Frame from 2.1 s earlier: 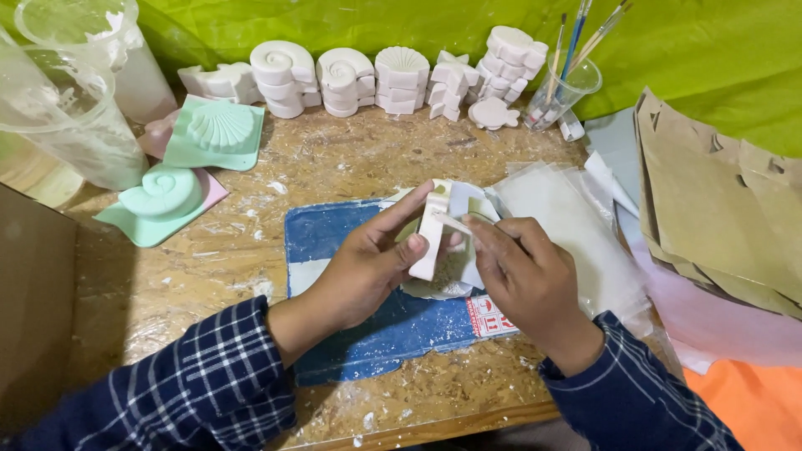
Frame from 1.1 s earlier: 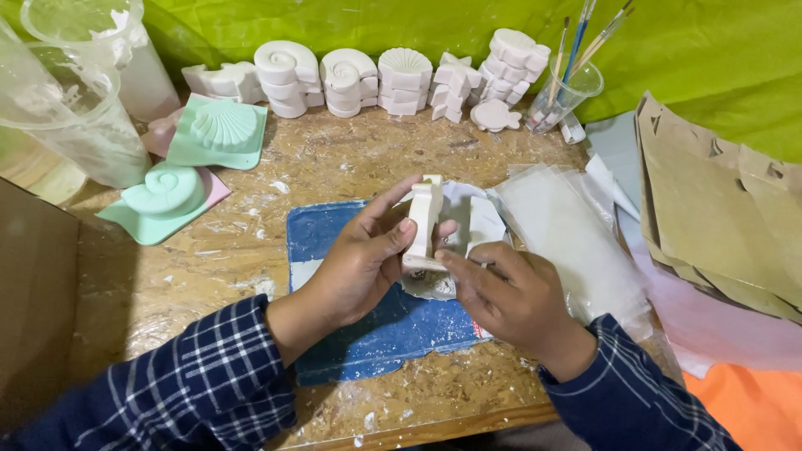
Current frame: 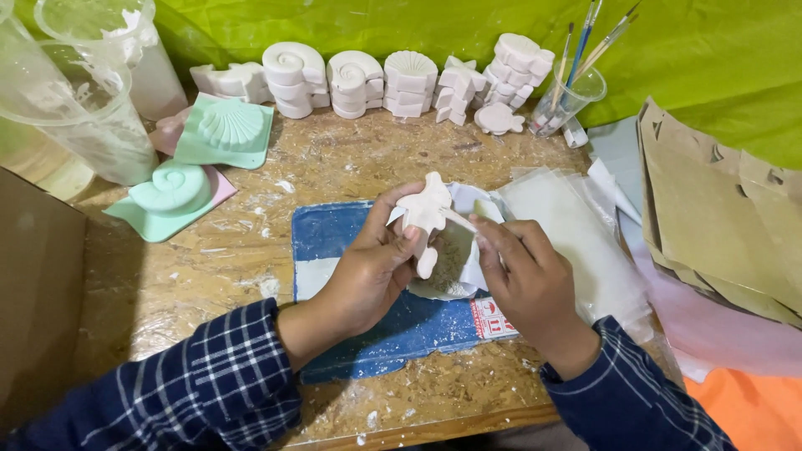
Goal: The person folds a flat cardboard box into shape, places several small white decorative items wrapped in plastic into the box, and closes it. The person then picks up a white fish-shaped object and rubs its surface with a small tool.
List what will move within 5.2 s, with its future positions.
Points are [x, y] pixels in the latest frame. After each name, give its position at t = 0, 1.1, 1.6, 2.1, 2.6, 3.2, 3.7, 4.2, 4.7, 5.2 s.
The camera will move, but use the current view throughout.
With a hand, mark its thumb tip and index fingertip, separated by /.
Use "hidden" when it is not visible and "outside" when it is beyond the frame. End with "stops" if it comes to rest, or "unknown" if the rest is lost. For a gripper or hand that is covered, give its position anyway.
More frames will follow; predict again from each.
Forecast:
white fish-shaped plaster figure: [426, 219] [424, 236] [431, 241] [430, 245] [427, 249] [421, 226] [419, 220] [427, 219] [435, 227] [432, 225]
small thin sanding stick: [460, 220] [456, 227] [457, 233] [459, 229] [453, 228] [469, 205] [430, 227] [445, 220] [466, 204] [443, 225]
left hand: [413, 226]/[421, 190] [412, 230]/[435, 195] [422, 228]/[436, 202] [421, 231]/[439, 202] [423, 234]/[441, 202] [428, 239]/[415, 198] [417, 238]/[413, 182] [418, 233]/[417, 179] [425, 237]/[424, 190] [422, 229]/[423, 183]
right hand: [487, 240]/[475, 221] [482, 242]/[472, 224] [485, 246]/[477, 228] [486, 245]/[477, 224] [484, 246]/[476, 226] [496, 231]/[484, 214] [472, 250]/[452, 230] [473, 246]/[455, 219] [487, 232]/[474, 205] [477, 248]/[459, 223]

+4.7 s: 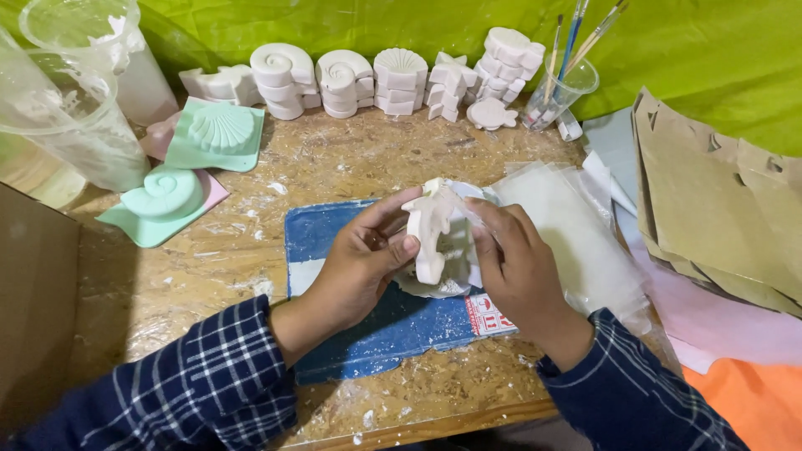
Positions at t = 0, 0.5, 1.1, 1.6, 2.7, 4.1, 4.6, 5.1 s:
white fish-shaped plaster figure: [429, 228] [425, 226] [421, 223] [423, 228] [415, 218] [419, 225] stops
small thin sanding stick: [459, 204] [436, 226] [438, 233] [421, 257] [429, 240] [457, 205] [440, 221] [436, 224]
left hand: [418, 238]/[417, 190] [414, 230]/[415, 183] [405, 222]/[408, 180] [406, 222]/[416, 184] [390, 213]/[397, 182] [392, 222]/[404, 190] stops
right hand: [480, 232]/[466, 205] [471, 247]/[452, 224] [467, 253]/[447, 233] [463, 265]/[437, 250] [465, 256]/[442, 244] [480, 234]/[464, 212] [473, 241]/[455, 223] [474, 243]/[455, 223]

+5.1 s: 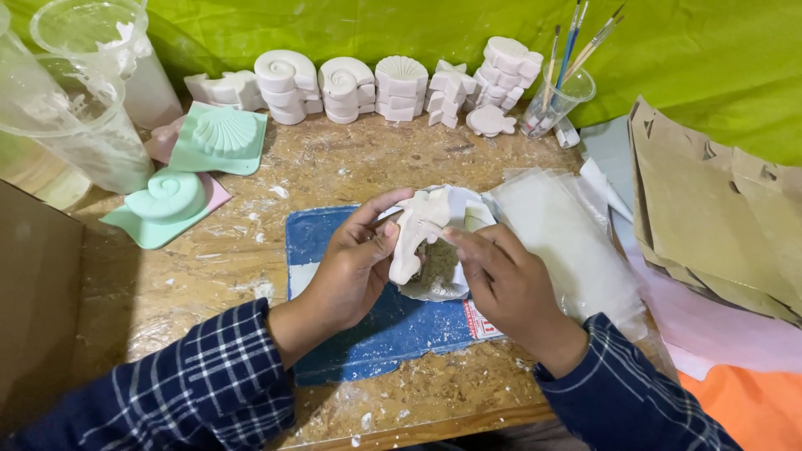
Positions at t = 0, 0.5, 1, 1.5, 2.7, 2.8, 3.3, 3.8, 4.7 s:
small thin sanding stick: [434, 229] [452, 216] [456, 208] [451, 214] [454, 225] [450, 227] [448, 222] [451, 222] [441, 234]
left hand: [392, 227]/[407, 196] [391, 227]/[407, 197] [391, 230]/[405, 200] [398, 232]/[407, 198] [438, 266]/[425, 213] [440, 268]/[427, 213] [439, 271]/[425, 211] [440, 251]/[428, 197] [419, 235]/[421, 189]
right hand: [471, 248]/[453, 228] [478, 242]/[461, 219] [482, 238]/[467, 212] [477, 241]/[461, 217] [471, 247]/[461, 219] [468, 254]/[458, 226] [477, 254]/[466, 232] [481, 249]/[468, 227] [472, 255]/[455, 240]

